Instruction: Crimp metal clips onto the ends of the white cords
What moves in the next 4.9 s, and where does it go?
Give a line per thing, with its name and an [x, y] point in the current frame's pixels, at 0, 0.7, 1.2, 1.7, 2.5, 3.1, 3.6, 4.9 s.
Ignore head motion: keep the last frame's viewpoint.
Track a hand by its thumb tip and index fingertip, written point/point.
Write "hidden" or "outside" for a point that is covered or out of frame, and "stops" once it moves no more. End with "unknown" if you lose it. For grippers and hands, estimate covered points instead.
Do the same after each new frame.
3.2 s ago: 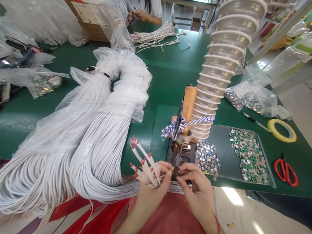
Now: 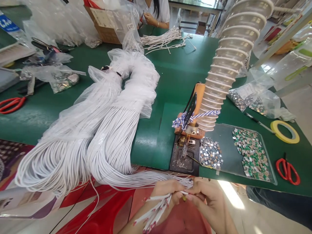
bunch of white cords with red tips: [158, 207] [148, 178] [153, 169] [156, 171] [156, 172] [156, 168] [154, 169] [156, 163]
small metal clip: hidden hidden [207, 156] [183, 170] [183, 168] [182, 163] stops
left hand: [184, 196]/[186, 204] [170, 173]/[174, 175] [178, 172]/[180, 176] [177, 170]/[179, 176] [176, 167]/[178, 173] [175, 163]/[179, 170] stops
right hand: [187, 192]/[187, 201] [208, 159]/[207, 163] [207, 159]/[206, 161] [185, 173]/[184, 174] [199, 165]/[193, 171] [185, 165]/[185, 171] [188, 165]/[188, 173] [185, 165]/[182, 169]

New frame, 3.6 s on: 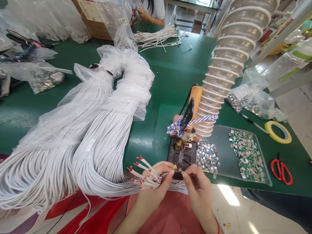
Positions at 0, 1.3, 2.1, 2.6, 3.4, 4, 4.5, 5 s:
bunch of white cords with red tips: [149, 177] [151, 171] [149, 170] [150, 177] [141, 190] [171, 198] [159, 191] [159, 196]
left hand: [171, 170]/[175, 176] [171, 169]/[174, 176] [171, 169]/[174, 175] [171, 175]/[174, 182] [165, 199]/[169, 206] [196, 209]/[193, 224] [182, 200]/[178, 207] [187, 200]/[181, 207]
right hand: [185, 171]/[185, 179] [181, 171]/[179, 176] [181, 171]/[180, 176] [187, 177]/[186, 181] [217, 195]/[216, 205] [201, 209]/[201, 212] [192, 195]/[195, 206] [184, 194]/[186, 203]

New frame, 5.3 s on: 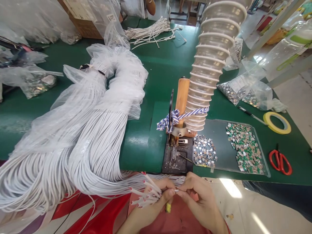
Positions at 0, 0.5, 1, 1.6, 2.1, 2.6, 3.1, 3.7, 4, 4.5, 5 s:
bunch of white cords with red tips: [149, 193] [144, 196] [143, 176] [147, 180] [149, 178] [153, 177] [152, 174] [150, 175] [150, 174] [149, 179] [150, 174]
small metal clip: hidden hidden [200, 151] [175, 172] [174, 171] [176, 169] stops
left hand: [175, 189]/[173, 203] [175, 187]/[177, 188] [169, 174]/[173, 176] [168, 172]/[171, 179] [167, 172]/[169, 180] [167, 168]/[170, 177] stops
right hand: [178, 189]/[179, 196] [186, 178]/[186, 188] [201, 152]/[199, 153] [176, 173]/[175, 176] [175, 173]/[174, 176] [184, 169]/[183, 173] [178, 168]/[181, 174] [183, 168]/[185, 174] [181, 170]/[181, 175] [178, 171]/[177, 176] [179, 173]/[177, 178]

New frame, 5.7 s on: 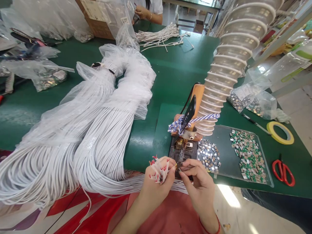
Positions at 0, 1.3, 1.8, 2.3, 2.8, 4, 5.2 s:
bunch of white cords with red tips: [159, 172] [157, 179] [152, 191] [163, 195] [166, 203] [152, 176] [154, 175]
small metal clip: [179, 168] [180, 175] [185, 183] hidden hidden hidden hidden
small metal clip: hidden hidden hidden hidden hidden [206, 158] [182, 174]
left hand: [172, 166]/[175, 175] [172, 173]/[174, 183] [174, 179]/[180, 191] [186, 206]/[180, 215] [190, 215]/[186, 224] [178, 180]/[180, 183] [174, 174]/[175, 182]
right hand: [183, 171]/[182, 177] [185, 177]/[185, 181] [190, 184]/[185, 186] [186, 208]/[186, 214] [177, 207]/[177, 211] [207, 160]/[207, 163] [188, 173]/[183, 171]

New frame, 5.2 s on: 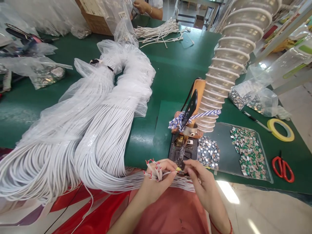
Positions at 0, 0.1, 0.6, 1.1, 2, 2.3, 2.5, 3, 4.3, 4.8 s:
bunch of white cords with red tips: [155, 171] [155, 172] [159, 171] [160, 171] [159, 178] [158, 177] [155, 178] [157, 171] [156, 169] [157, 168]
small metal clip: [183, 170] [182, 171] [181, 166] stops
left hand: [174, 170]/[176, 178] [173, 170]/[175, 178] [173, 165]/[174, 173] stops
right hand: [189, 170]/[183, 167] [197, 167]/[189, 163] [203, 170]/[199, 183] [190, 168]/[188, 173] [182, 169]/[183, 175] [182, 168]/[183, 175] [185, 170]/[186, 176] [183, 172]/[182, 175] [183, 167]/[181, 174] [182, 167]/[181, 173]

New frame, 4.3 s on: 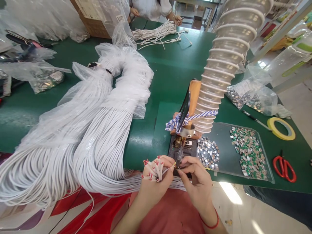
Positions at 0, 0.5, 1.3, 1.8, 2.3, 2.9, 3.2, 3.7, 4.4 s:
bunch of white cords with red tips: [155, 171] [156, 170] [154, 185] [154, 192] [181, 203] [157, 189] [146, 185] [140, 189] [133, 191]
small metal clip: [178, 167] [178, 167] [180, 179] [188, 195] hidden hidden hidden hidden hidden
left hand: [171, 166]/[174, 174] [171, 166]/[173, 175] [172, 179]/[173, 189] [180, 191]/[185, 203] [207, 218]/[201, 217] [176, 191]/[176, 209] [168, 183]/[166, 199] [162, 186]/[162, 202] [155, 190]/[155, 211]
right hand: [181, 169]/[180, 176] [181, 169]/[180, 175] [182, 181]/[181, 181] [194, 193]/[192, 195] [187, 198]/[182, 203] [186, 196]/[183, 193] [173, 210]/[173, 209] [172, 203]/[166, 204] [170, 198]/[171, 213]

